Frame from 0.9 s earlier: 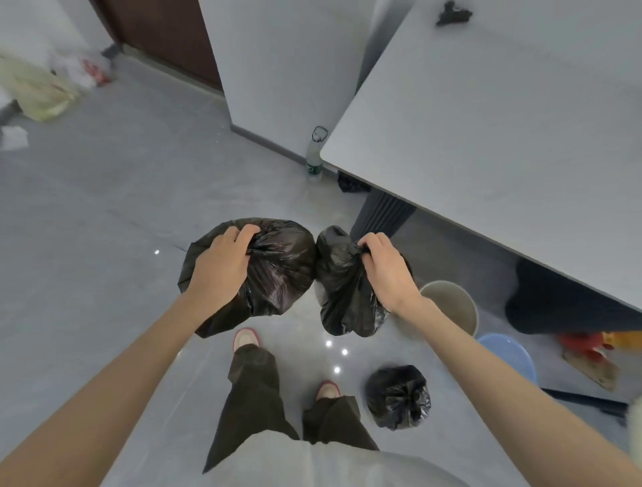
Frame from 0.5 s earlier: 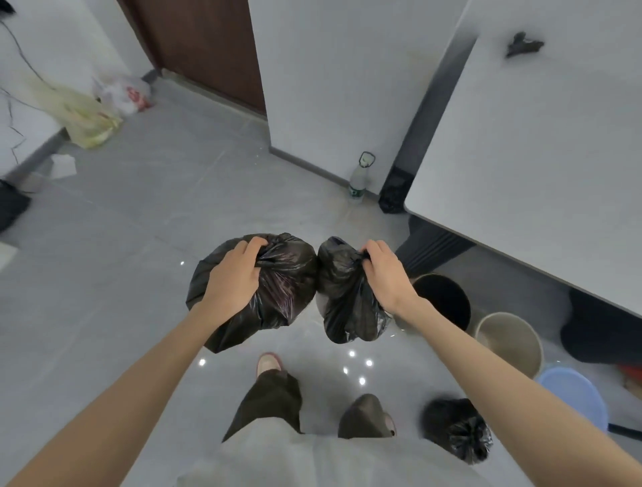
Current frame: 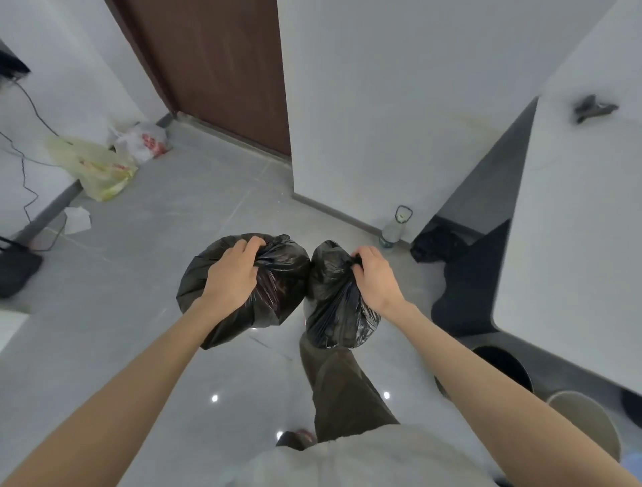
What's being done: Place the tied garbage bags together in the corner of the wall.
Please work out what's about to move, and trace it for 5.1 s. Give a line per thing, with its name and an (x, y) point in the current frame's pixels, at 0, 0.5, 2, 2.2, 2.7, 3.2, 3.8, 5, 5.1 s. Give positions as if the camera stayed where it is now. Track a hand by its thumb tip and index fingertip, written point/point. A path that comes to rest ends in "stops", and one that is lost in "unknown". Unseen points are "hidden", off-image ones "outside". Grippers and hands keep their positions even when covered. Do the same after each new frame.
large tied black garbage bag: (247, 286) (259, 179) (287, 209) (287, 211) stops
small tied black garbage bag: (338, 296) (332, 213) (325, 231) (325, 232) (324, 229) stops
left hand: (254, 259)/(260, 238) (260, 156)/(265, 142) (289, 196)/(291, 192) (289, 199)/(292, 196) (286, 204)/(287, 194) (282, 187)/(285, 181) (298, 110)/(308, 108) outside outside
right hand: (359, 264)/(354, 263) (342, 168)/(338, 168) (332, 210)/(331, 210) (330, 209)/(331, 210) (326, 209)/(333, 202) (317, 196)/(320, 190) (325, 137)/(328, 134) outside outside

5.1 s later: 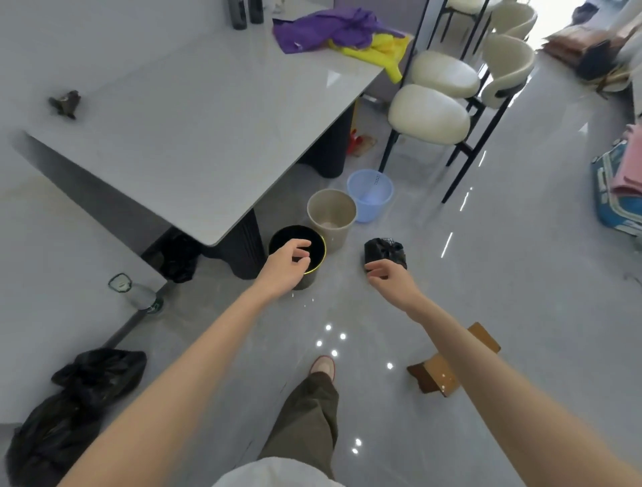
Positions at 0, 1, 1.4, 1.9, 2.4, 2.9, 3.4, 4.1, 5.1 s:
round tied black garbage bag: (385, 254) (385, 254) (385, 254) (385, 258) (383, 253) (382, 203) (365, 221) (251, 350) (114, 330)
left hand: (306, 256)/(311, 240) (390, 165)/(386, 163) (386, 196)/(383, 194) (377, 239)/(374, 237) (376, 239)/(371, 236) (395, 193)/(377, 184) (385, 211)/(362, 203) (237, 365)/(212, 353) (55, 363)/(45, 352)
right hand: (373, 277)/(365, 267) (438, 178)/(427, 179) (417, 206)/(407, 206) (396, 245)/(385, 242) (392, 236)/(384, 236) (392, 179)/(384, 179) (377, 192)/(366, 193) (243, 327)/(233, 323) (86, 317)/(80, 317)

